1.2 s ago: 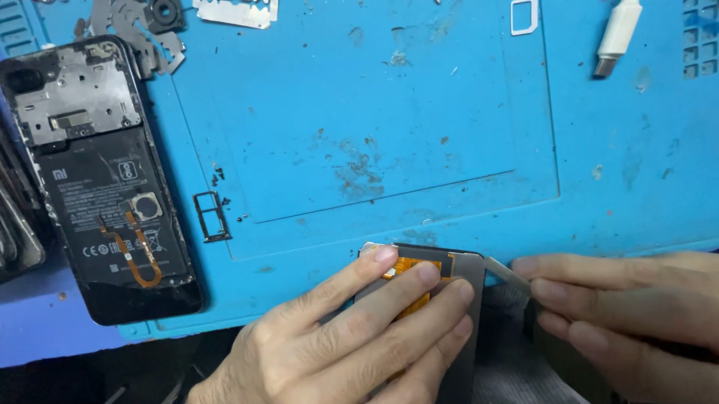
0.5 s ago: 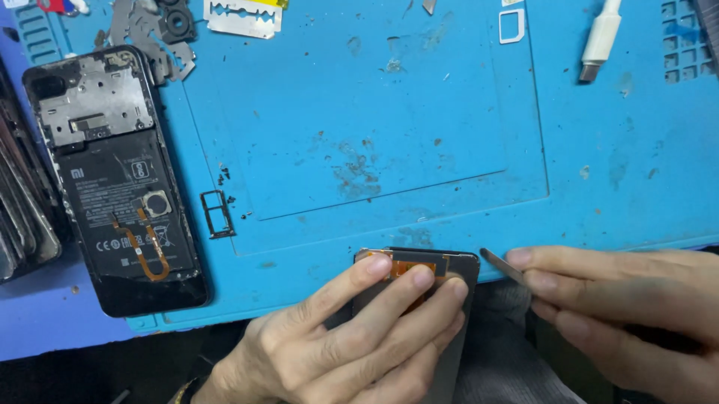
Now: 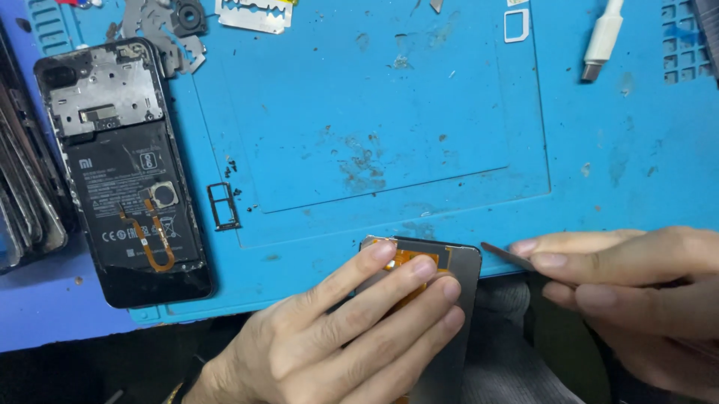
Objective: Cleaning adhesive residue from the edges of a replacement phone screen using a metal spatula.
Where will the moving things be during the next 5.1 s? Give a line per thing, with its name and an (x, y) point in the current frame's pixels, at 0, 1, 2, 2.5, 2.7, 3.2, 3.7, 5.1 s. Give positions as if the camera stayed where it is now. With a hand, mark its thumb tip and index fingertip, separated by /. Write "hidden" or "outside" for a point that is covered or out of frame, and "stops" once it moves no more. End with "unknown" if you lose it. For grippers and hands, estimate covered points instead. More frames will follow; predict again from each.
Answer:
replacement phone screen with orange flex cable: (404, 348) (356, 319) (371, 309) (363, 302) (365, 304) (331, 325) (316, 334) (314, 333)
thin metal spatula: (515, 259) (467, 283) hidden hidden hidden (489, 268) (478, 274) (437, 250)
left hand: (438, 332)/(462, 317) outside/(352, 322) (445, 295)/(469, 257) (453, 295)/(462, 249) (448, 309)/(469, 256) (444, 324)/(450, 273) (428, 339)/(431, 266) (422, 319)/(422, 263)
right hand: (590, 308)/(541, 273) (513, 344)/(475, 281) unknown

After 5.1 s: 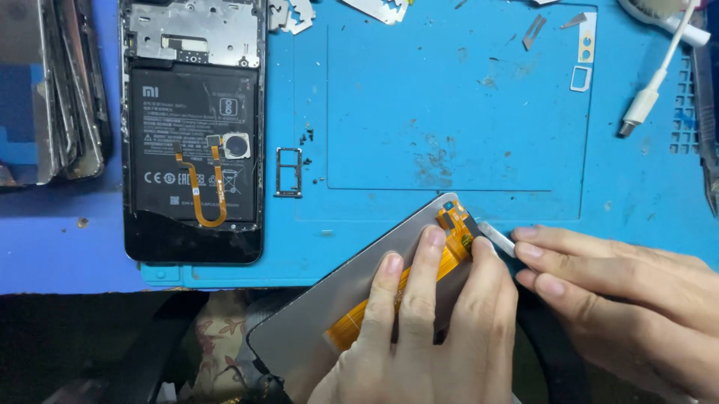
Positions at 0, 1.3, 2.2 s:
replacement phone screen with orange flex cable: (376, 307) (389, 310) (396, 313)
thin metal spatula: (504, 242) (514, 248) (524, 257)
left hand: (507, 298)/(496, 251) (515, 292)/(505, 252) (522, 304)/(510, 258)
right hand: (571, 349)/(531, 280) (584, 357)/(532, 282) (593, 361)/(544, 292)

